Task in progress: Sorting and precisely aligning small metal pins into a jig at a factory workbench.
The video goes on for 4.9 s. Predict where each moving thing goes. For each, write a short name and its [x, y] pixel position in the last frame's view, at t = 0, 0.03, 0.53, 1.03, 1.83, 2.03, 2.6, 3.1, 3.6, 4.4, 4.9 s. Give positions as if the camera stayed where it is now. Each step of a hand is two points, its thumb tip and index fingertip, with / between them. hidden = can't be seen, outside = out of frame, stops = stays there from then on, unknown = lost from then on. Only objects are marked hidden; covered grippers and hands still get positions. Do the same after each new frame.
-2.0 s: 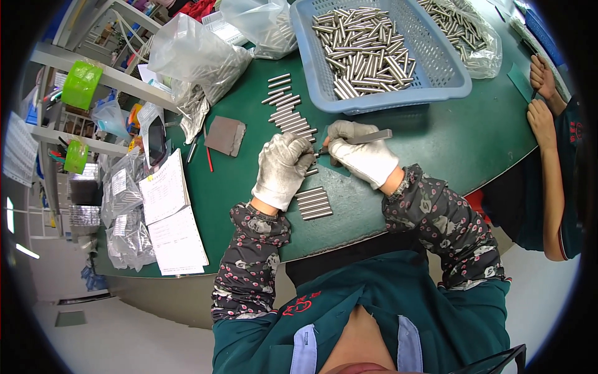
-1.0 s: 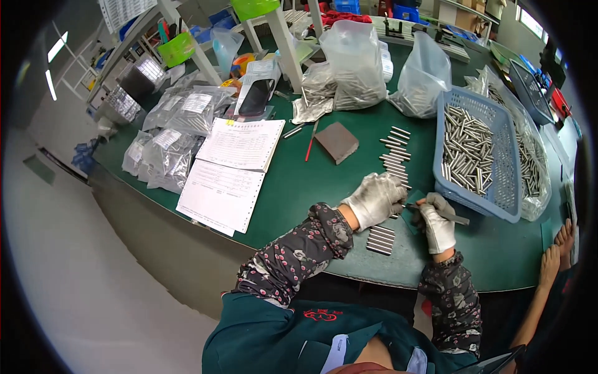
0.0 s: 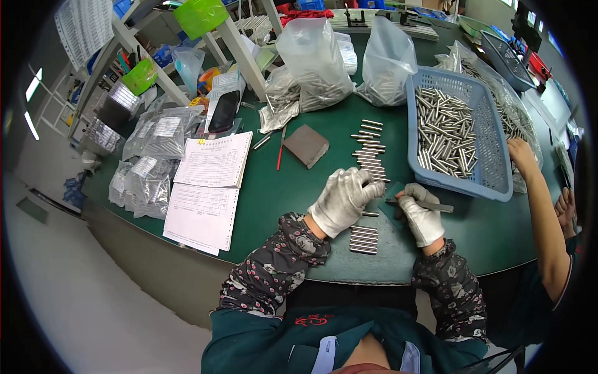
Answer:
flat metal scraper tool: [425, 205] [426, 204] [420, 203] [396, 205] [426, 198] [428, 201] hidden hidden [410, 204] [406, 207] hidden
small bunch of steel pins: [368, 214] [368, 214] [368, 214] [364, 212] [380, 204] stops
left hand: [366, 195]/[379, 191] [366, 194]/[378, 190] [361, 190]/[369, 172] [348, 210]/[355, 203] [369, 205]/[370, 199] [369, 205]/[374, 197] [367, 203]/[374, 194] [372, 204]/[375, 196] stops
right hand: [401, 197]/[398, 201] [402, 196]/[399, 200] [397, 196]/[395, 197] [386, 197]/[388, 193] [407, 186]/[409, 193] [404, 185]/[404, 192] [425, 176]/[414, 179] [428, 170]/[411, 184] [438, 184]/[426, 205] [437, 186]/[430, 212] unknown

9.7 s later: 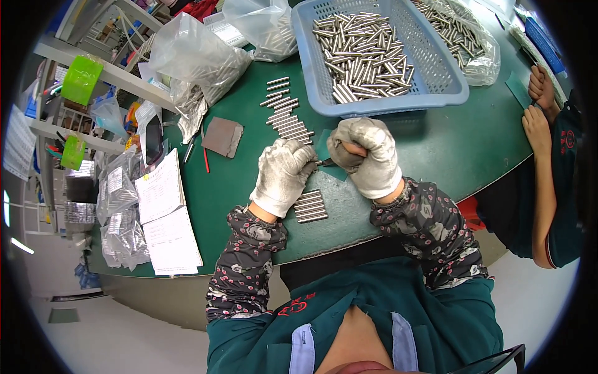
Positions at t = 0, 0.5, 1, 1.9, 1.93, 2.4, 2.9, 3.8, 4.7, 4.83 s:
right hand: [355, 130]/[365, 158] [348, 129]/[358, 159] [356, 124]/[363, 155] [351, 132]/[362, 159] [351, 132]/[362, 159] [341, 132]/[349, 160] [363, 121]/[366, 155] [351, 131]/[361, 160] [355, 113]/[361, 148] [354, 114]/[360, 149]

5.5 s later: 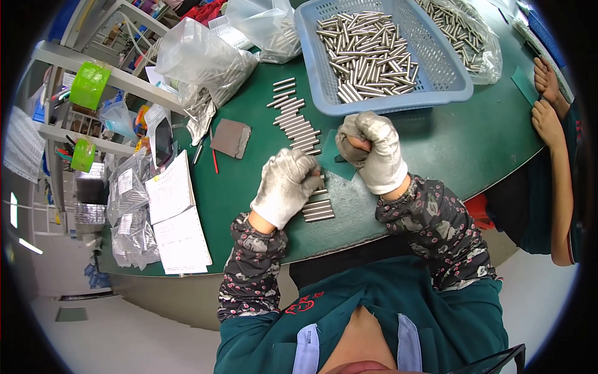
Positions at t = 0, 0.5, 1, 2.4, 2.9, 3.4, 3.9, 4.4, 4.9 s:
flat metal scraper tool: [341, 159] [334, 164] [329, 165] [335, 165] [328, 162] [341, 163] stops
small bunch of steel pins: [320, 189] [319, 172] [319, 173] [323, 167] stops
left hand: [316, 181]/[313, 172] [316, 169]/[317, 158] [317, 169]/[316, 160] [321, 172]/[320, 162] [324, 173]/[324, 163] [320, 172]/[320, 159] [316, 169]/[321, 157] [320, 169]/[322, 158] [323, 172]/[322, 160]
right hand: [362, 116]/[369, 152] [355, 135]/[364, 160] [345, 136]/[358, 163] [356, 136]/[370, 160] [335, 127]/[356, 157] [364, 125]/[372, 155] [358, 130]/[367, 161] [351, 131]/[363, 160] [363, 121]/[370, 155]

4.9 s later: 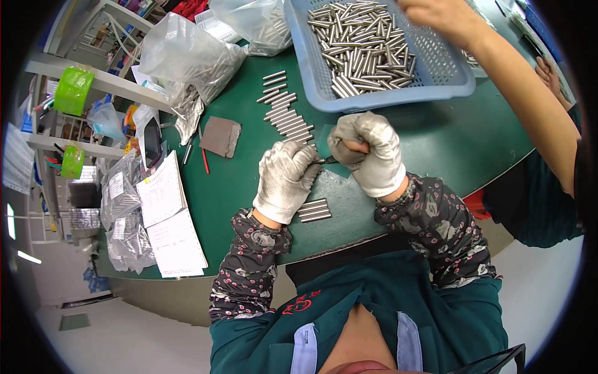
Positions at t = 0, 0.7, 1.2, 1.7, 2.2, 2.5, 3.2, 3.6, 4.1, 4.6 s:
small bunch of steel pins: [319, 162] [319, 162] [319, 162] [319, 161] [319, 163] [318, 162] [315, 158] [306, 157] hidden hidden
small bunch of steel pins: [314, 205] [314, 205] [314, 205] [314, 205] [314, 205] [314, 205] [314, 205] [322, 205] [317, 174] [313, 174]
left hand: [317, 169]/[316, 157] [312, 167]/[314, 154] [315, 167]/[315, 156] [318, 166]/[318, 156] [316, 167]/[314, 156] [312, 166]/[311, 155] [308, 165]/[307, 155] [314, 206]/[313, 195] [313, 169]/[311, 159] [306, 160]/[303, 151]
right hand: [360, 118]/[366, 152] [367, 114]/[368, 149] [368, 115]/[367, 149] [336, 132]/[346, 157] [368, 113]/[367, 147] [364, 113]/[366, 148] [365, 111]/[365, 147] [361, 109]/[364, 148] [364, 113]/[365, 148] [363, 117]/[365, 145]

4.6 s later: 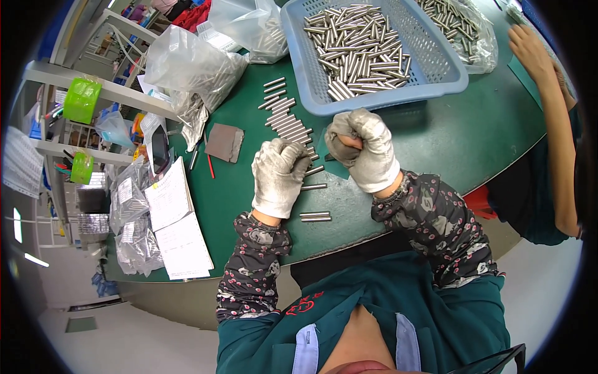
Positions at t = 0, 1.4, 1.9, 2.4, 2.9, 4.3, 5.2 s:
small bunch of steel pins: [313, 176] [313, 179] [320, 178] [315, 167] stops
left hand: [306, 163]/[304, 155] [309, 165]/[308, 156] [316, 191]/[314, 177] [315, 173]/[309, 161] [316, 173]/[313, 163] [311, 165]/[311, 156] [309, 172]/[308, 163]

